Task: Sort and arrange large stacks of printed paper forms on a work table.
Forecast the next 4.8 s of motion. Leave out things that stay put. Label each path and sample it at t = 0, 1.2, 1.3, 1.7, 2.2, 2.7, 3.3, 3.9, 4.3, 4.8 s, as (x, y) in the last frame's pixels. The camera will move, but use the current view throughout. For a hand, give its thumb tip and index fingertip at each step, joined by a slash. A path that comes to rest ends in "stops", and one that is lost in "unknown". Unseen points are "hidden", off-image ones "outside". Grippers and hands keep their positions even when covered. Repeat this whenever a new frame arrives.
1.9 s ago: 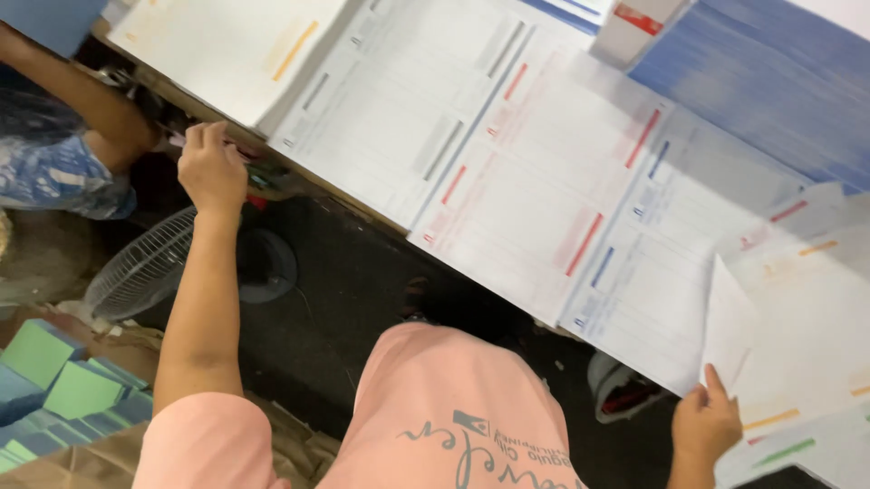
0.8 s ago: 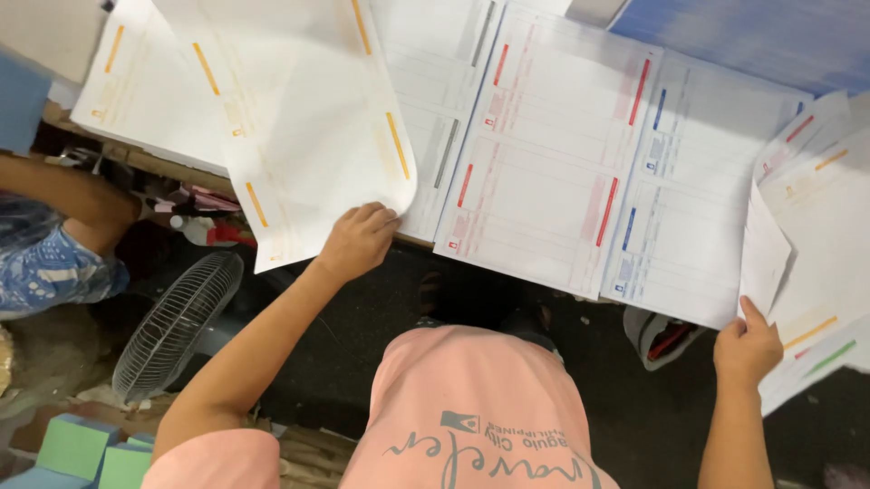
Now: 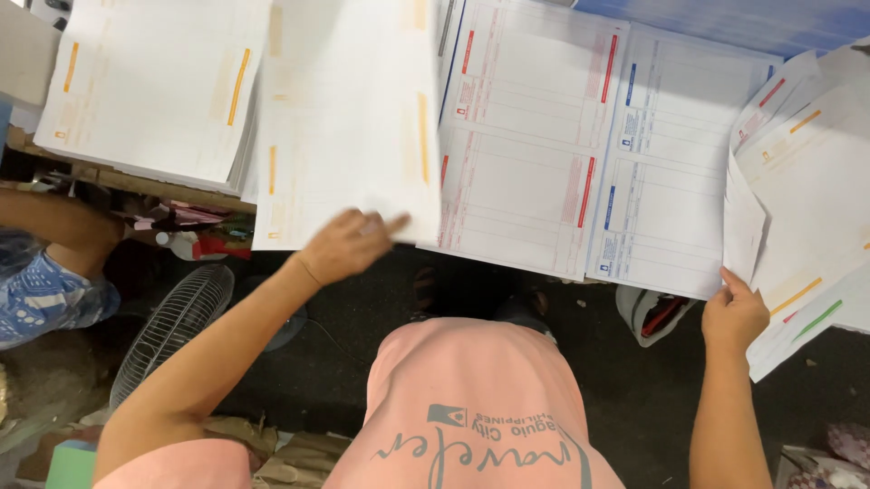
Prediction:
bundle of collated printed forms: (805, 211) (814, 206) (813, 203) (822, 231) (836, 232) (850, 238) outside outside outside outside
orange-printed form sheet: (348, 115) (367, 80) (386, 102) (506, 155) (560, 143) (633, 164) (763, 204) outside (815, 239) hidden
left hand: (384, 238)/(384, 236) (353, 188)/(345, 177) (402, 206)/(403, 194) (521, 275)/(530, 269) (534, 247)/(533, 234) (612, 264)/(673, 243) (705, 305)/(705, 304) (779, 292)/(815, 274) (759, 348)/(766, 342) (759, 336)/(761, 332)
right hand: (728, 289)/(722, 274) (722, 286)/(716, 274) (720, 284)/(717, 273) (716, 293)/(711, 281) (720, 296)/(719, 282) (781, 304)/(780, 285) outside outside outside (861, 352)/(865, 361)

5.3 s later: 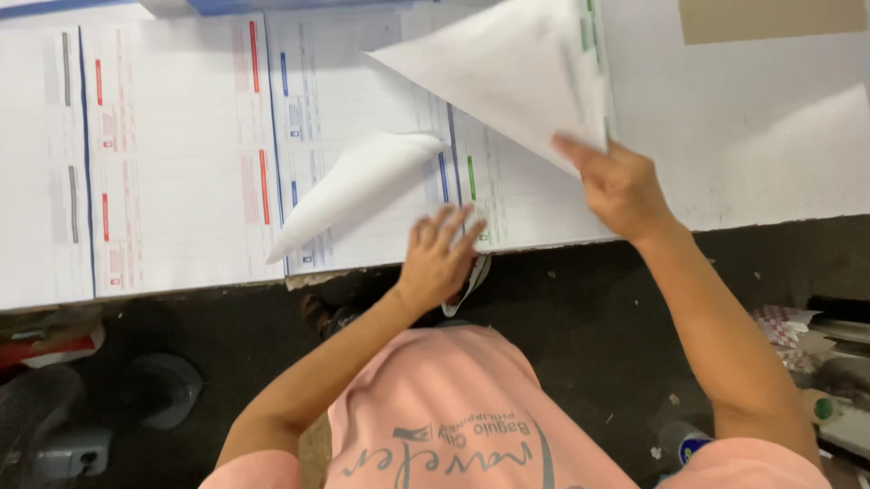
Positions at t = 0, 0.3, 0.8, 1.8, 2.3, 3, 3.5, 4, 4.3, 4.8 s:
bundle of collated printed forms: (517, 79) (514, 125) (508, 109) (474, 127) (467, 126) (469, 136) (459, 133) (478, 140) (462, 149) (463, 151)
orange-printed form sheet: outside outside outside outside outside outside outside outside (138, 161) (145, 160)
blue-printed form sheet: (364, 156) (357, 143) (366, 147) (281, 152) hidden hidden hidden hidden hidden hidden
left hand: (468, 249)/(484, 222) (371, 220)/(311, 175) (364, 230)/(364, 213) (410, 253)/(397, 214) outside outside (23, 280)/(23, 283) (86, 275)/(99, 253) (233, 280)/(243, 268) (222, 242)/(225, 243)
right hand: (581, 161)/(570, 121) (522, 256)/(525, 236) (544, 226)/(544, 220) (479, 237)/(462, 228) (472, 243)/(459, 236) (484, 254)/(475, 240) (473, 244)/(463, 235) (478, 249)/(469, 236) (465, 252)/(455, 237) (459, 252)/(448, 236)

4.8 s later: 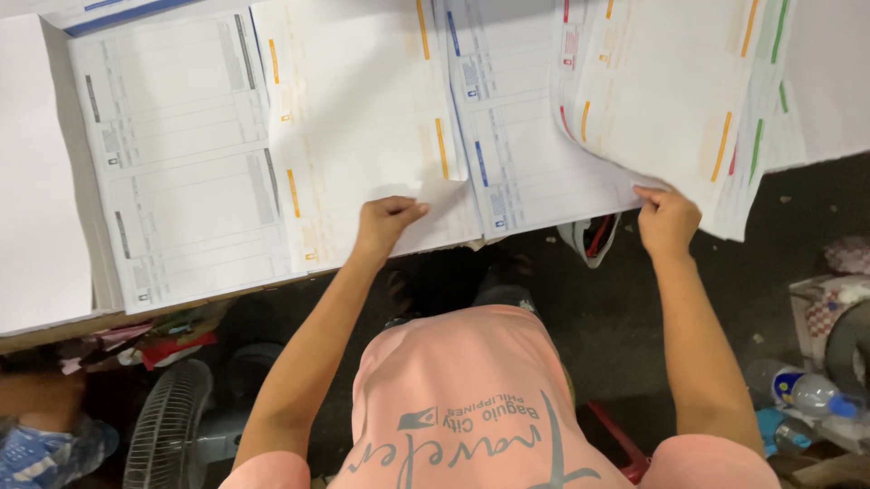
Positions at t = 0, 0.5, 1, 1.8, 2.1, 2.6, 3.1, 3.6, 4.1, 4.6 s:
bundle of collated printed forms: (666, 95) (762, 63) (786, 69) outside (738, 64) (720, 66) outside (804, 79) outside outside
orange-printed form sheet: (360, 122) (497, 120) (575, 103) (649, 104) hidden hidden hidden hidden hidden hidden
left hand: (426, 207)/(420, 209) (566, 207)/(593, 182) (607, 204)/(610, 201) (662, 244)/(712, 216) (668, 188)/(678, 169) (686, 196)/(692, 182) (712, 212)/(725, 181) (744, 183)/(734, 180) (711, 148)/(687, 136) (803, 83)/(765, 84)
right hand: (653, 202)/(639, 186) (762, 155)/(758, 145) (824, 141)/(822, 128) outside (757, 178)/(759, 187) (729, 188)/(737, 182) outside (777, 183)/(770, 183) outside outside

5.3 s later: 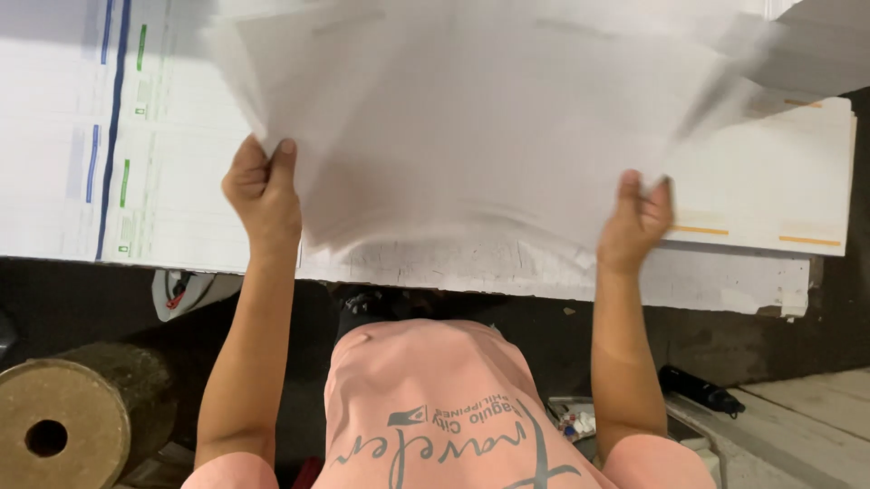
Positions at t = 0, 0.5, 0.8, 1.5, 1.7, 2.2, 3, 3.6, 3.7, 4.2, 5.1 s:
bundle of collated printed forms: (469, 129) (533, 139) (510, 134) (505, 147) (503, 143) (486, 132) (470, 197) (490, 134) (496, 138) (490, 142) (488, 218)
left hand: (292, 148)/(291, 168) (326, 162)/(304, 148) (321, 166)/(309, 154) (319, 149)/(292, 127) (329, 153)/(316, 141) (322, 151)/(305, 132) (374, 200)/(368, 167) (332, 158)/(324, 142) (320, 152)/(329, 145) (336, 164)/(341, 170) (428, 297)/(409, 218)
right hand: (632, 172)/(628, 189) (704, 223)/(702, 228) (679, 201)/(693, 189) (671, 181)/(700, 165) (658, 184)/(681, 159) (653, 183)/(673, 170) (549, 204)/(564, 189) (657, 185)/(654, 180) (674, 177)/(662, 179) (634, 175)/(645, 168) (420, 222)/(410, 226)

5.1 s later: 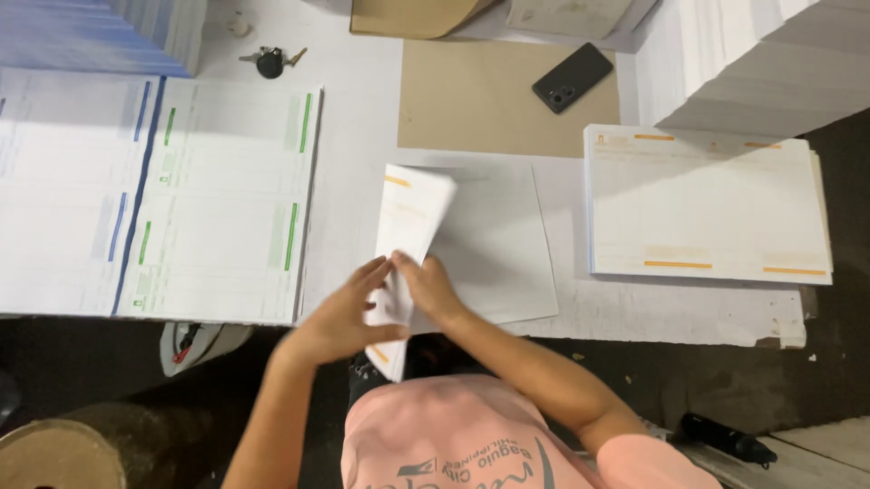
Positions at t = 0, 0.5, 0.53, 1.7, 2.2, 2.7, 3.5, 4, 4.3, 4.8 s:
bundle of collated printed forms: (455, 251) (442, 254) (440, 258) (442, 199) (439, 226) (410, 230) (432, 175) (482, 101) (476, 129) (421, 169)
left hand: (398, 329)/(379, 254) (299, 249)/(314, 245) (306, 250)/(312, 246) (268, 208)/(263, 196) (333, 255)/(363, 294) (326, 178)/(328, 167) (335, 130)/(350, 128) (339, 124)/(358, 132) (344, 122)/(358, 125) (334, 189)/(340, 183)
right hand: (391, 257)/(384, 261) (567, 219)/(557, 209) (557, 224)/(550, 217) (547, 234)/(549, 228) (506, 295)/(503, 285) (502, 209)/(513, 185) (526, 135)/(519, 130) (615, 149)/(605, 112) (598, 155)/(601, 118) (545, 204)/(544, 200)

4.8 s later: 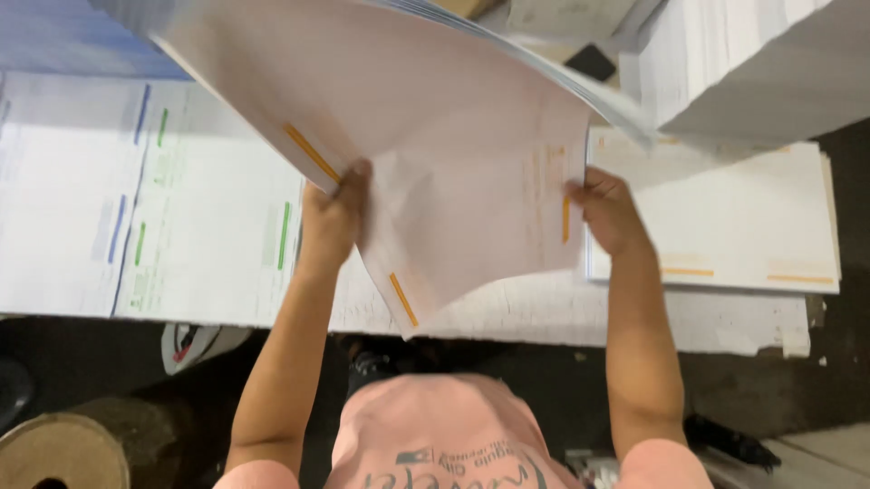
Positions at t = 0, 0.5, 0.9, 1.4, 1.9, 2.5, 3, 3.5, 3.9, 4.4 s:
bundle of collated printed forms: (449, 149) (421, 230) (447, 268) (487, 219) (482, 223) (511, 203) (727, 218) (687, 231) (704, 232) (692, 228)
thick stack of orange-topped forms: (720, 213) (720, 213) (720, 213) (720, 213) (720, 213) (720, 213) hidden hidden hidden (774, 238)
left hand: (365, 163)/(371, 159) (372, 261)/(374, 261) (332, 204)/(350, 210) (327, 171)/(329, 155) (330, 175)/(328, 164) (379, 196)/(374, 178) (633, 197)/(617, 185) (620, 210)/(573, 191) (614, 197)/(585, 192) (607, 191)/(595, 174)
right hand: (571, 188)/(569, 185) (521, 284)/(522, 269) (557, 287)/(557, 276) (629, 275)/(638, 265) (637, 265)/(654, 249) (640, 257)/(641, 250) (848, 224)/(853, 220) (787, 212)/(792, 214) (812, 211)/(804, 206) (831, 284)/(831, 255)

